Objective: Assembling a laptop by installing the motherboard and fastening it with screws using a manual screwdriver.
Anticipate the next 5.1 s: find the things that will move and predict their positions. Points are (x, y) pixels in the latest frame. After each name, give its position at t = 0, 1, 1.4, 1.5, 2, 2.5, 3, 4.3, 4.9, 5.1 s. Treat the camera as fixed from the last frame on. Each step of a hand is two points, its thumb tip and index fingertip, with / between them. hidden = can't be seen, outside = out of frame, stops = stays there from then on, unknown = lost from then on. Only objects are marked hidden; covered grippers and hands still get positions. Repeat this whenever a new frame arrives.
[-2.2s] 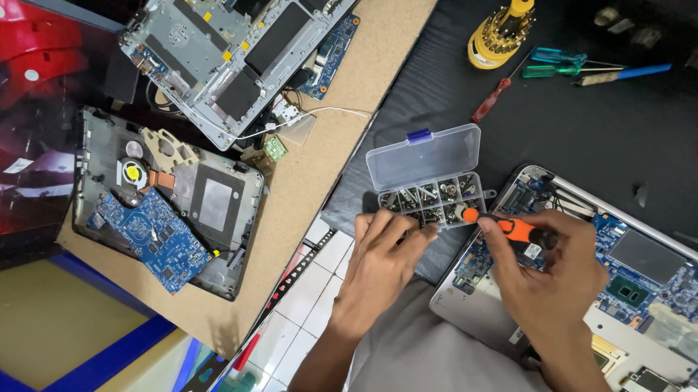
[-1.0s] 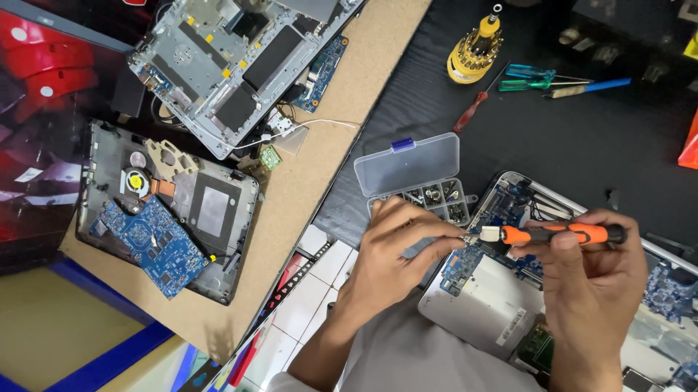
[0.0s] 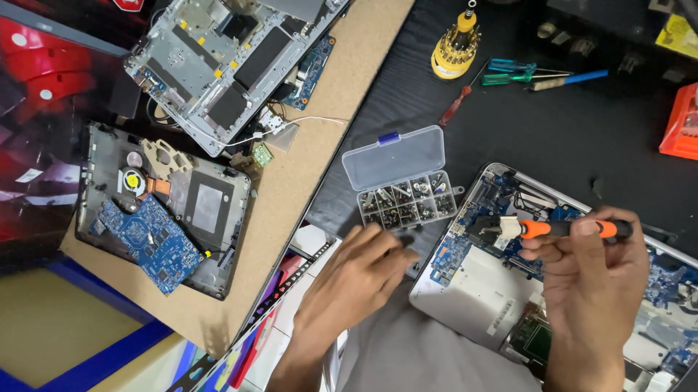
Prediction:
orange and black screwdriver: (558, 229) (596, 246) (612, 263) (625, 269) outside outside outside outside outside outside
small metal screw: (482, 230) hidden hidden hidden (616, 295) (637, 307) (638, 309) hidden hidden hidden
left hand: (405, 262)/(412, 257) (436, 206)/(436, 188) (593, 298)/(599, 263) (615, 300)/(621, 280) (644, 305)/(658, 308) (670, 321)/(675, 300) (672, 318)/(679, 320) outside outside outside
right hand: (581, 219)/(586, 222) (624, 239)/(616, 242) (644, 255)/(632, 252) (658, 263)/(645, 261) outside outside outside outside outside outside

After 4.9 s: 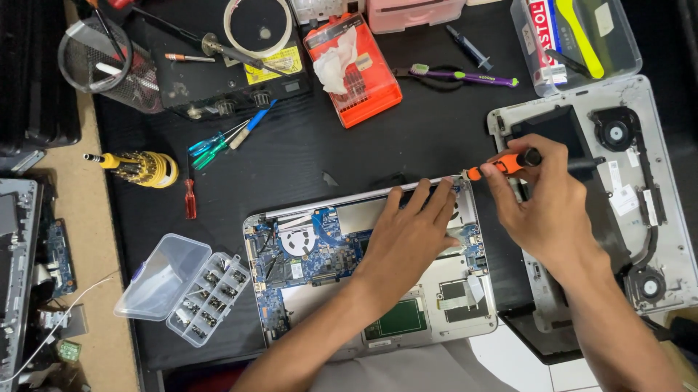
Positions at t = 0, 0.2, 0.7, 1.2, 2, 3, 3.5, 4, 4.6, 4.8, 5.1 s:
orange and black screwdriver: (502, 166) (507, 167) (496, 169) (516, 183) (371, 269) (298, 286) (297, 286) (304, 281) (303, 278) stops
left hand: (456, 239)/(450, 192) (453, 239)/(449, 191) (453, 239)/(449, 191) (440, 235)/(430, 194) (233, 346)/(229, 341) (197, 320)/(184, 316) (180, 345)/(168, 341) (190, 333)/(173, 317) (200, 318)/(166, 301) (196, 318)/(169, 312) (215, 311)/(143, 303)
right hand: (487, 174)/(518, 145) (489, 175)/(523, 146) (480, 178)/(511, 149) (498, 183)/(541, 161) (363, 260)/(374, 258) (291, 279)/(307, 257) (291, 279)/(303, 258) (301, 273)/(312, 256) (300, 271)/(309, 251) (298, 269)/(309, 248) (301, 266)/(313, 245)

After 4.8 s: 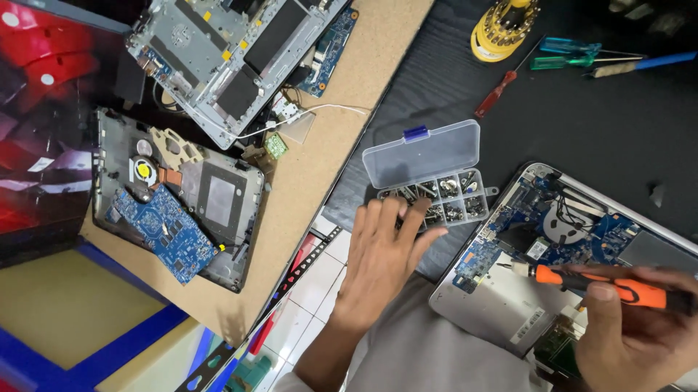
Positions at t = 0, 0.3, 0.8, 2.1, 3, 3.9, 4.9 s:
orange and black screwdriver: (595, 285) (600, 285) (601, 286) (594, 295) (588, 292) (487, 257) (502, 227)
left hand: (447, 231)/(424, 203) (450, 232)/(424, 182) (448, 234)/(429, 187) (463, 226)/(423, 185) (459, 231)/(425, 192) (450, 242)/(430, 213) (451, 246)/(429, 213)
right hand: (604, 278)/(642, 271) (606, 276)/(648, 271) (607, 278)/(649, 271) (599, 287)/(643, 277) (592, 282)/(634, 275) (474, 265)/(495, 255) (497, 226)/(528, 224)

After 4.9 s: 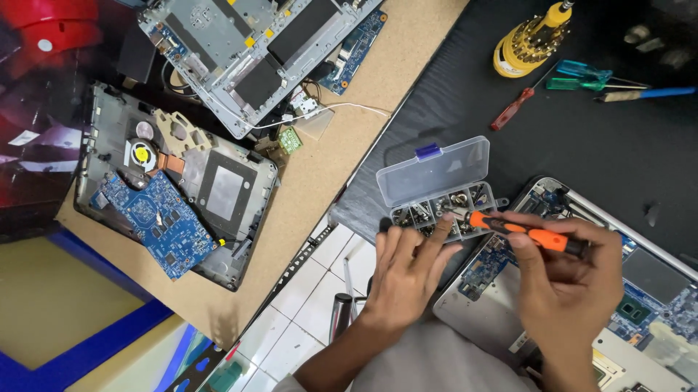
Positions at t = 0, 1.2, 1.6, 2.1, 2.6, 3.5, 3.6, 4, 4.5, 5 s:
orange and black screwdriver: (521, 232) (534, 245) (537, 239) (534, 240) (538, 242) (553, 241) (554, 242) (554, 242) (560, 243) (564, 246)
small metal screw: hidden (457, 221) (460, 221) (459, 222) (460, 222) (467, 224) (468, 225) (471, 226) (475, 228) (479, 230)
left hand: (462, 250)/(448, 215) (454, 225)/(457, 211) (461, 229)/(460, 215) (457, 229)/(456, 218) (456, 229)/(456, 220) (455, 228)/(455, 217) (460, 231)/(457, 209) (467, 234)/(470, 221) (455, 227)/(457, 219) (476, 240)/(475, 226)
right hand: (517, 231)/(548, 230) (541, 249)/(575, 247) (547, 237)/(570, 236) (544, 239)/(567, 238) (552, 239)/(572, 241) (565, 239)/(583, 240) (565, 241)/(585, 241) (567, 241)/(586, 241) (573, 242)/(593, 244) (580, 245)/(597, 246)

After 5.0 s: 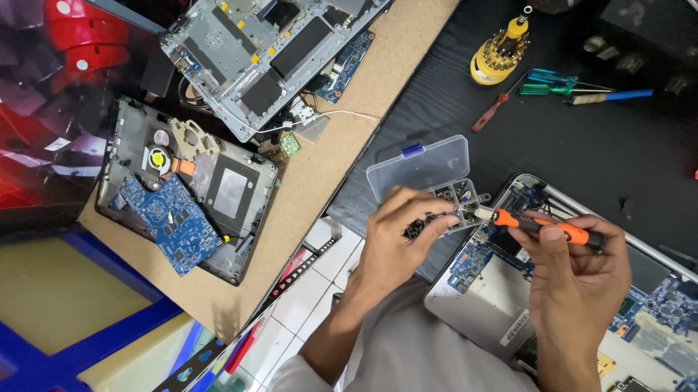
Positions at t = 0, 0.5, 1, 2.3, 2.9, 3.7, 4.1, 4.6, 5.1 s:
orange and black screwdriver: (538, 226) (539, 227) (541, 228) (539, 227) (533, 229) (536, 238) (597, 248) (673, 295) outside
left hand: (456, 221)/(453, 208) (460, 224)/(456, 209) (457, 220)/(455, 214) (436, 209)/(434, 207) (457, 219)/(457, 209) (449, 218)/(460, 222) (425, 204)/(432, 204) (434, 213)/(437, 201) (499, 224)/(504, 208)
right hand: (550, 223)/(568, 225) (550, 225)/(569, 228) (554, 226)/(574, 227) (553, 224)/(572, 225) (549, 226)/(563, 226) (554, 239)/(562, 234) (618, 250)/(626, 248) outside outside

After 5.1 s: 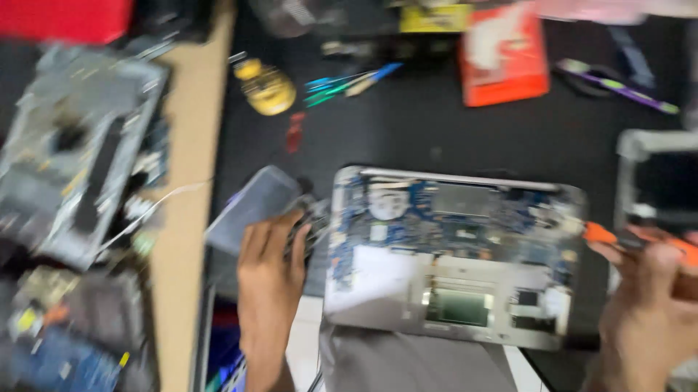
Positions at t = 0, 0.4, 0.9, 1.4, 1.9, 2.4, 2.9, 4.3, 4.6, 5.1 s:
orange and black screwdriver: (635, 238) outside (675, 199) outside outside outside outside (636, 176) (620, 191) (634, 190)
small metal screw: hidden hidden hidden hidden (627, 205) (647, 221) hidden hidden hidden hidden
left hand: (310, 229)/(306, 214) (527, 254)/(537, 231) (561, 232)/(575, 195) (583, 208)/(591, 182) (615, 206)/(617, 202) (631, 229)/(636, 217) (594, 224)/(591, 194) (562, 220)/(581, 191) (564, 221)/(579, 192) (559, 218)/(577, 192)
right hand: (666, 249)/(673, 235) outside (662, 197)/outside outside outside outside outside (622, 167)/(658, 174) (628, 201)/(622, 204) (620, 200)/(617, 181)

